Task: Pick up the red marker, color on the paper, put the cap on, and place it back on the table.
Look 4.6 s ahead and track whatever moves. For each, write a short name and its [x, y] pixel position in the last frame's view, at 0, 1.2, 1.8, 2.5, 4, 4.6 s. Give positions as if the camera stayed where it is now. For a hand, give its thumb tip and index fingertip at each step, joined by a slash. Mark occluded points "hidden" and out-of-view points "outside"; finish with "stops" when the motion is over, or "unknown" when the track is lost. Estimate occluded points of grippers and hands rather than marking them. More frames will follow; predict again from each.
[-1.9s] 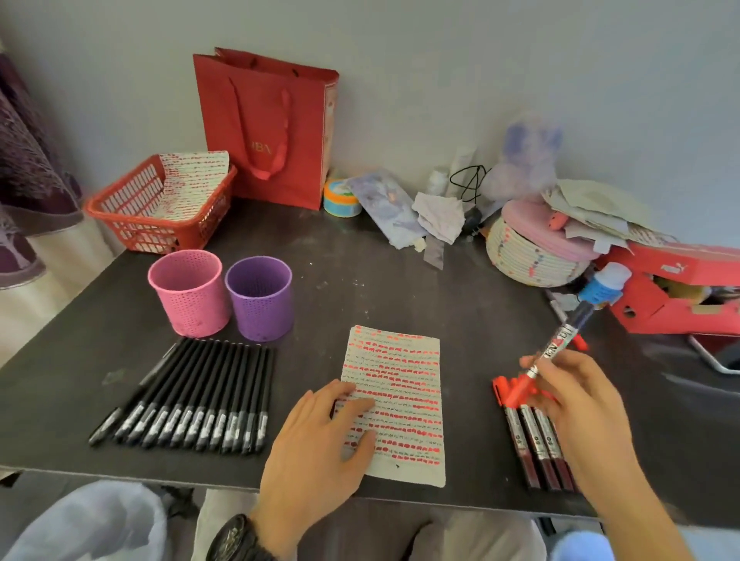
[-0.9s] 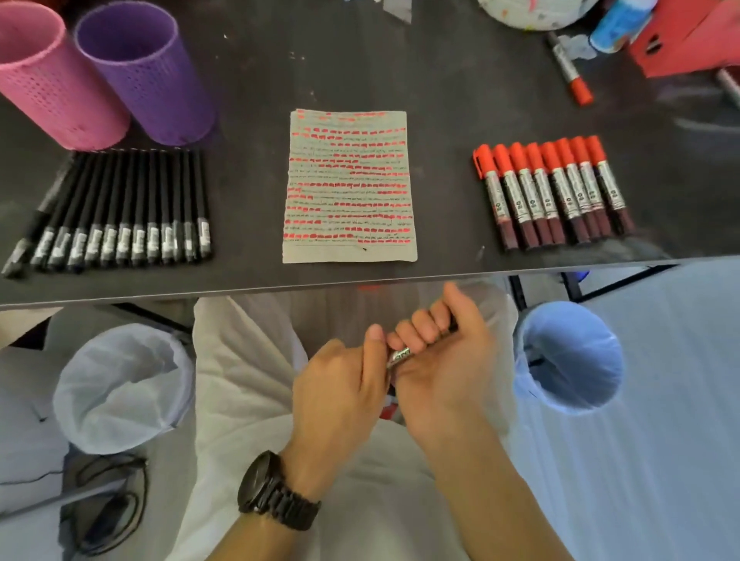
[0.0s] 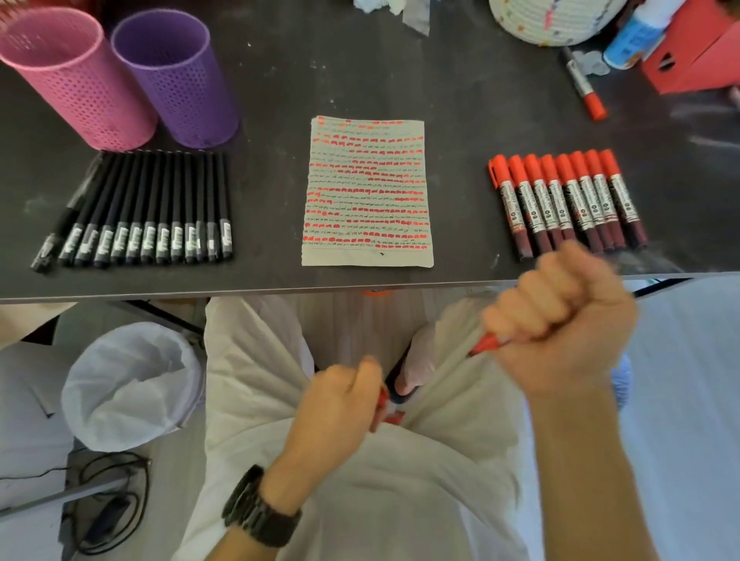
red marker: [543, 318] [496, 212] [488, 215] [489, 213] [437, 359] [404, 368]
red marker cap: [380, 407] [420, 308] [419, 309] [417, 309] [352, 363] [357, 368]
left hand: [373, 356]/[370, 430] [425, 286]/[429, 254] [422, 283]/[428, 252] [422, 284]/[427, 252] [372, 365]/[365, 347] [377, 377]/[379, 355]
right hand: [544, 251]/[572, 305] [459, 202]/[465, 222] [451, 204]/[457, 227] [451, 205]/[457, 226] [441, 325]/[424, 364] [429, 348]/[419, 350]

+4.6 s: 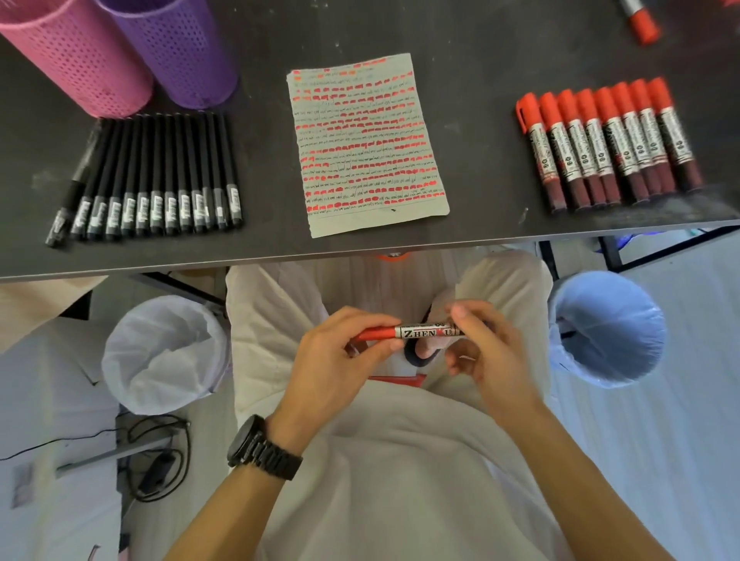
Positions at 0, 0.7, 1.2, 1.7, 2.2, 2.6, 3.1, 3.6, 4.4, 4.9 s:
red marker: [425, 332] [413, 337] [355, 303] [382, 271] [529, 227] outside [707, 112] [696, 117] [694, 124] [694, 124]
red marker: [632, 7] [632, 7] [632, 7] [632, 7] [632, 7] [632, 7] [632, 7] [632, 7] outside outside
red marker cap: [377, 333] [368, 320] [340, 279] [360, 254] [489, 204] outside [679, 89] [678, 90] hidden hidden
red marker cap: [645, 27] [645, 27] [645, 27] [645, 27] [645, 27] [645, 27] [645, 27] [645, 27] [578, 44] [523, 58]
left hand: [398, 342]/[399, 320] [400, 335]/[397, 298] [299, 144]/[305, 219] [333, 111]/[328, 180] [385, 138]/[397, 141] [371, 163]/[383, 155] [363, 180]/[378, 154] [363, 181]/[378, 155] [367, 166]/[375, 130] [368, 153]/[370, 122]
right hand: [452, 310]/[441, 313] [425, 345]/[409, 345] [381, 315]/[347, 332] [399, 284]/[372, 311] [516, 257]/[506, 245] outside [697, 130]/[699, 122] [704, 123]/[706, 116] [617, 29]/[606, 20] [542, 33]/outside

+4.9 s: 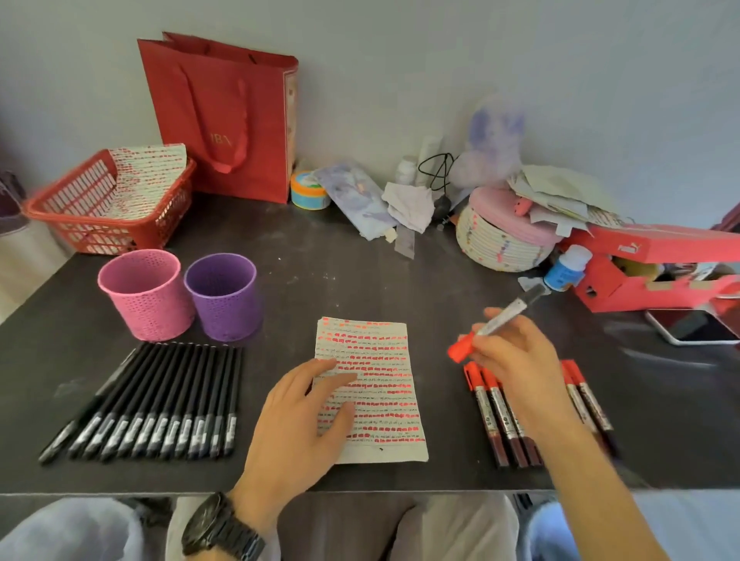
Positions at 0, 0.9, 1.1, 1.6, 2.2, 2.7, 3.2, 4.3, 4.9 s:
red marker: [499, 320] [441, 527] [446, 537] [556, 513] [459, 447] [367, 417] [453, 424] [466, 421] [464, 419]
red marker cap: [462, 348] hidden hidden outside [303, 512] [315, 497] [309, 500] [416, 506] [416, 505]
left hand: [351, 402]/[354, 375] [410, 532]/outside [422, 547]/outside [276, 555]/outside [326, 492]/[319, 465] [332, 471]/[325, 447] [327, 474]/[318, 457] [430, 485]/[421, 457] [431, 486]/[422, 458]
right hand: [472, 338]/[482, 315] [444, 460]/[469, 528] [454, 471]/[479, 537] [563, 459]/[583, 521] [500, 408]/[429, 416] [335, 397]/[341, 412] [420, 397]/[431, 426] [433, 407]/[441, 429] [434, 407]/[442, 429]

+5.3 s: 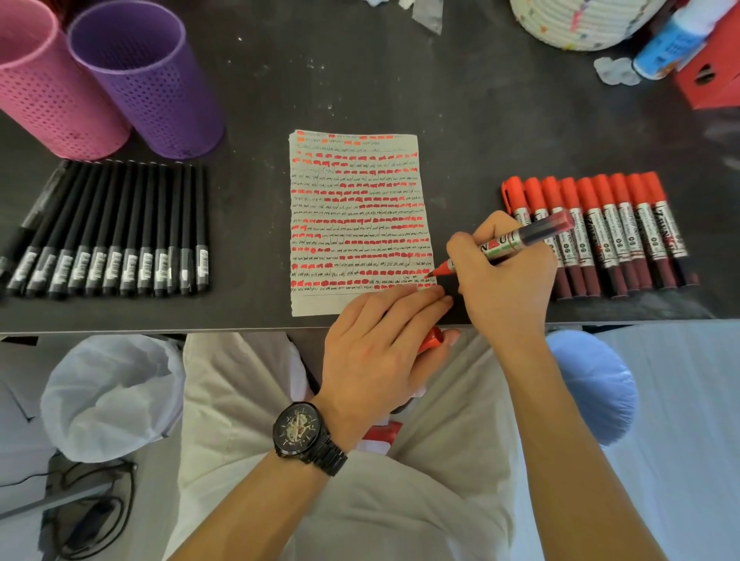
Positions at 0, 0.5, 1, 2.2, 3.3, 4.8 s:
red marker: [504, 244] [501, 246] [527, 257] [417, 409] [318, 400] [480, 315]
red marker cap: [431, 339] [431, 339] [426, 333] [357, 409] [291, 376] [453, 254]
left hand: [451, 321]/[440, 294] [450, 320]/[440, 293] [451, 320]/[440, 296] [368, 418]/[374, 397] [253, 251]/[258, 313] [485, 251]/[485, 245]
right hand: [461, 232]/[469, 258] [459, 235]/[468, 261] [491, 210]/[485, 252] [426, 393]/[416, 410] [333, 394]/[327, 431] [481, 327]/[463, 336]

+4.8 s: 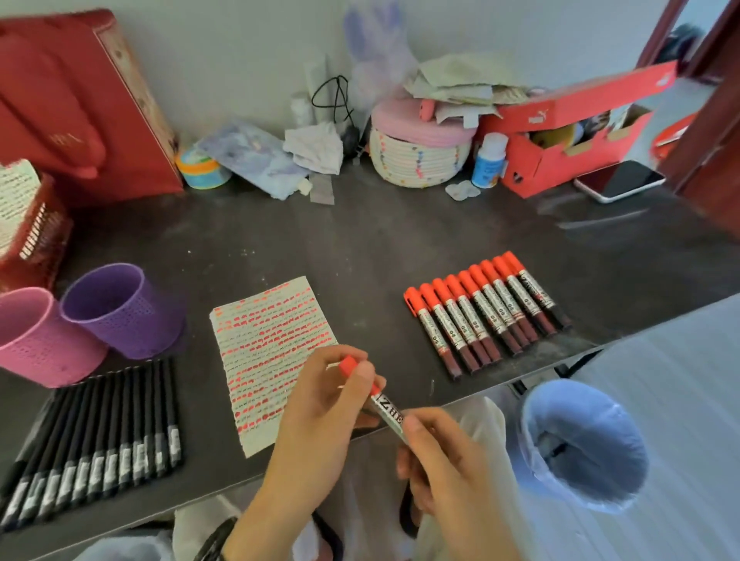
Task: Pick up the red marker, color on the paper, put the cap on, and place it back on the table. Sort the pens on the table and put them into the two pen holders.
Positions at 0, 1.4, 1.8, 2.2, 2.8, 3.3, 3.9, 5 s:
bunch of red markers: [457, 326] [447, 326] [424, 310] [412, 311] [385, 252] [366, 265] [363, 275] [381, 282]
bunch of red markers: [513, 300] [497, 304] [485, 298] [483, 300] [519, 271] [464, 247] [455, 271] [451, 274]
left hand: [370, 366]/[372, 360] [421, 338]/[471, 314] [428, 316]/[450, 319] [401, 318]/[430, 302] [410, 263]/[405, 241] [386, 260]/[384, 232] [387, 281]/[372, 253] [404, 271]/[395, 260]
right hand: [401, 420]/[388, 434] [562, 348]/[490, 313] [517, 328]/[458, 294] [511, 323]/[453, 289] [484, 295]/[487, 280] [425, 224]/[444, 231] [421, 245]/[433, 245] [418, 266]/[429, 279]

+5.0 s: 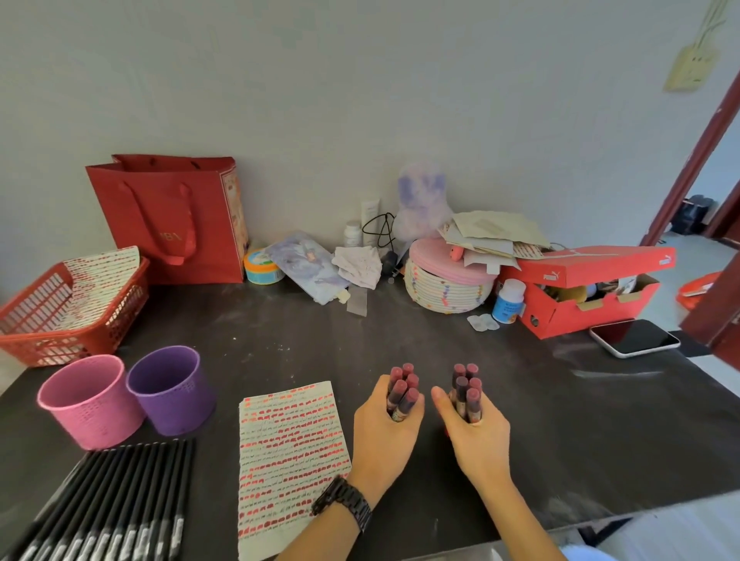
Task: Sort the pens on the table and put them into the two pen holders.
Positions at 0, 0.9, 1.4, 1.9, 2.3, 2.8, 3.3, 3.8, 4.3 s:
bunch of red markers: [399, 405] [366, 392] [79, 338] [37, 356] [72, 376] [79, 378] [87, 377] [82, 377] [53, 380]
bunch of red markers: [465, 407] [472, 412] [340, 361] [215, 351] [218, 356] [162, 336] [123, 329] [131, 324] [80, 366]
left hand: [421, 396]/[414, 385] [397, 372]/[386, 363] [93, 291]/[92, 301] [30, 314]/[33, 314] [96, 360]/[85, 348] [98, 355]/[92, 350] [102, 355]/[96, 347] [90, 346]/[89, 341] outside/[68, 328]
right hand: [435, 393]/[444, 408] [443, 391]/[452, 399] [308, 337]/[319, 341] [172, 329]/[192, 329] [179, 335]/[196, 337] [118, 312]/[132, 321] [94, 309]/[105, 307] [102, 307]/[113, 300] [67, 295]/[85, 305]

